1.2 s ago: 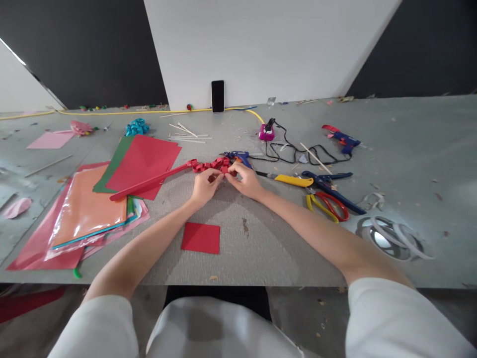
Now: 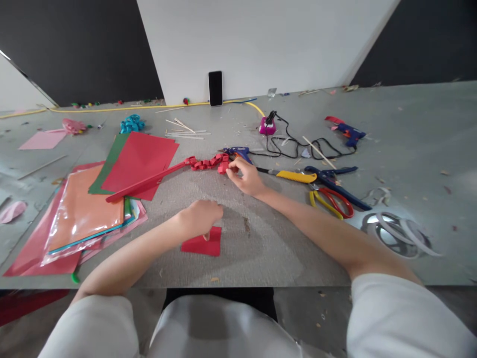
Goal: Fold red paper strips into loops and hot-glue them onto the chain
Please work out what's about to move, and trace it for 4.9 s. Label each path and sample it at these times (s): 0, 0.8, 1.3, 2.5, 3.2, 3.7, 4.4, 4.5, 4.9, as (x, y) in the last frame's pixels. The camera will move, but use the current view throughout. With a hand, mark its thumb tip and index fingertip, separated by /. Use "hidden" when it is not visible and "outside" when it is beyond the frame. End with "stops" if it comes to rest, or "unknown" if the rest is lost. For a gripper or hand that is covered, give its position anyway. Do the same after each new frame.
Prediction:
red paper piece: (203, 243) (216, 209) (216, 213) (207, 157) (209, 159) (217, 166) (219, 177) stops
blue hot glue gun: (238, 152) (238, 152) (238, 152) (239, 152) (245, 138) (244, 145) (240, 147) stops
left hand: (205, 234)/(213, 221) (218, 197)/(211, 200) (221, 206)/(226, 200) (206, 161)/(202, 162) (201, 159)/(201, 168) (212, 168)/(210, 170) (211, 169)/(208, 177) stops
right hand: (227, 170)/(230, 173) (225, 172)/(227, 175) (224, 173)/(226, 176) (244, 157)/(245, 157) (247, 149)/(247, 143) (235, 155)/(243, 154) (234, 157)/(241, 156) stops

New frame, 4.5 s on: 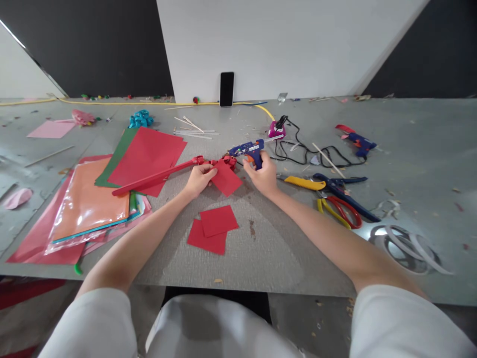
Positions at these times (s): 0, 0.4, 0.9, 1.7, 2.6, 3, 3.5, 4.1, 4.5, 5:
left hand: (219, 170)/(215, 177) (218, 169)/(216, 174) (218, 168)/(217, 169) (216, 164)/(217, 168) (214, 164)/(216, 165) (214, 164)/(216, 165) stops

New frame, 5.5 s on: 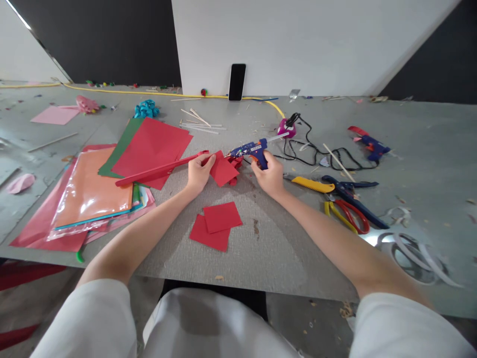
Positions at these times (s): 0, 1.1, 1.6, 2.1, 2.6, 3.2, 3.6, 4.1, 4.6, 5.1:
red paper piece: (223, 169) (218, 164) (214, 162) (212, 160) (210, 158) (207, 157) (209, 156) (218, 161) (223, 162) (236, 159)
blue hot glue gun: (253, 149) (251, 150) (251, 151) (251, 151) (252, 150) (252, 149) (271, 138) (267, 144) (264, 147) (264, 147)
left hand: (215, 155)/(217, 157) (207, 153)/(211, 155) (203, 151)/(206, 152) (200, 150)/(203, 151) (197, 149)/(200, 150) (194, 147)/(198, 149) (197, 147)/(200, 150) (203, 149)/(205, 154) (208, 153)/(208, 155) (221, 158)/(222, 164)
right hand: (253, 161)/(255, 161) (253, 163)/(255, 162) (253, 163)/(254, 163) (254, 163)/(256, 164) (254, 163)/(256, 164) (254, 161)/(257, 162) (262, 152)/(271, 149) (273, 155)/(276, 149) (232, 170)/(234, 175) (250, 159)/(250, 162)

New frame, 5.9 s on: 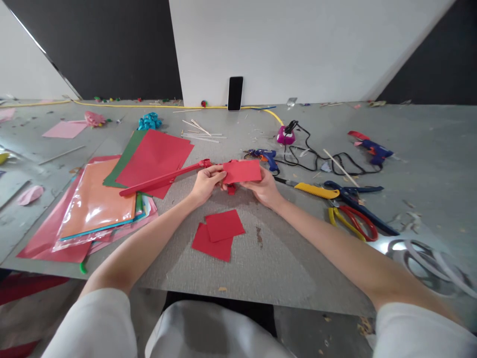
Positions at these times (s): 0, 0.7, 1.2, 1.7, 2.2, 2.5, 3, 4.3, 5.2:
red paper piece: (242, 171) (244, 173) (244, 175) (242, 175) (241, 174) (241, 175) (240, 174) (240, 174) (250, 178)
left hand: (228, 171)/(226, 171) (232, 174)/(231, 176) (242, 189)/(237, 175) (237, 182)/(234, 177) (235, 180)/(232, 177) (235, 180)/(232, 179) (235, 178)/(231, 180) (234, 176)/(230, 185) (237, 180)/(234, 185)
right hand: (239, 183)/(241, 165) (240, 180)/(241, 167) (241, 178)/(242, 173) (241, 178)/(241, 176) (244, 176)/(242, 176) (243, 175)/(241, 176) (248, 170)/(244, 175) (251, 166)/(250, 169) (238, 177)/(241, 178)

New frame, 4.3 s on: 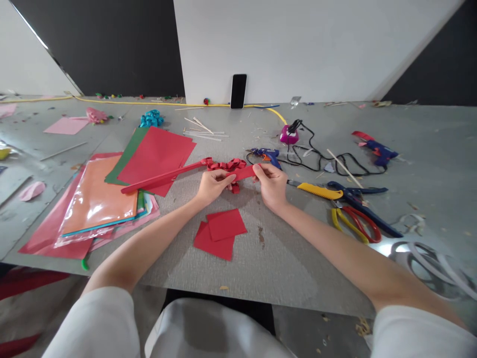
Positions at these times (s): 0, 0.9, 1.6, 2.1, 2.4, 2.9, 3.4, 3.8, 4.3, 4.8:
red paper piece: (243, 173) (253, 177) (245, 174) (247, 174) (244, 173) (244, 169) (247, 173) (242, 170) stops
right hand: (254, 165)/(252, 168) (241, 176)/(243, 177) (253, 163)/(255, 166) (248, 169)/(250, 171) (254, 164)/(255, 165) (255, 166)/(254, 171) (240, 176)/(246, 185) (251, 166)/(250, 174) (253, 166)/(250, 175) (253, 165)/(251, 170)

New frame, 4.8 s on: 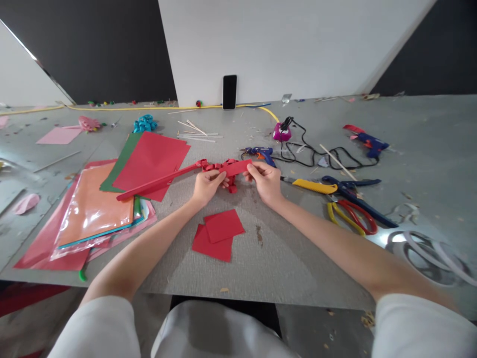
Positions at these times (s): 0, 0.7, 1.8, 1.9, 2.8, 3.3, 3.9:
red paper piece: (236, 168) (227, 160) (222, 156) (223, 156) (226, 161) (229, 170) (231, 170)
blue hot glue gun: (261, 152) (266, 149) (264, 149) (263, 150) (256, 152) (249, 157) (247, 157)
left hand: (228, 172)/(226, 181) (217, 165)/(217, 170) (214, 166)/(213, 169) (214, 167)/(214, 169) (220, 165)/(215, 170) (224, 168)/(221, 172) (225, 170)/(221, 172)
right hand: (247, 165)/(245, 170) (269, 157)/(271, 157) (256, 159)/(268, 153) (255, 161)/(266, 154) (249, 166)/(258, 162) (244, 169)/(253, 166) (243, 170)/(251, 166)

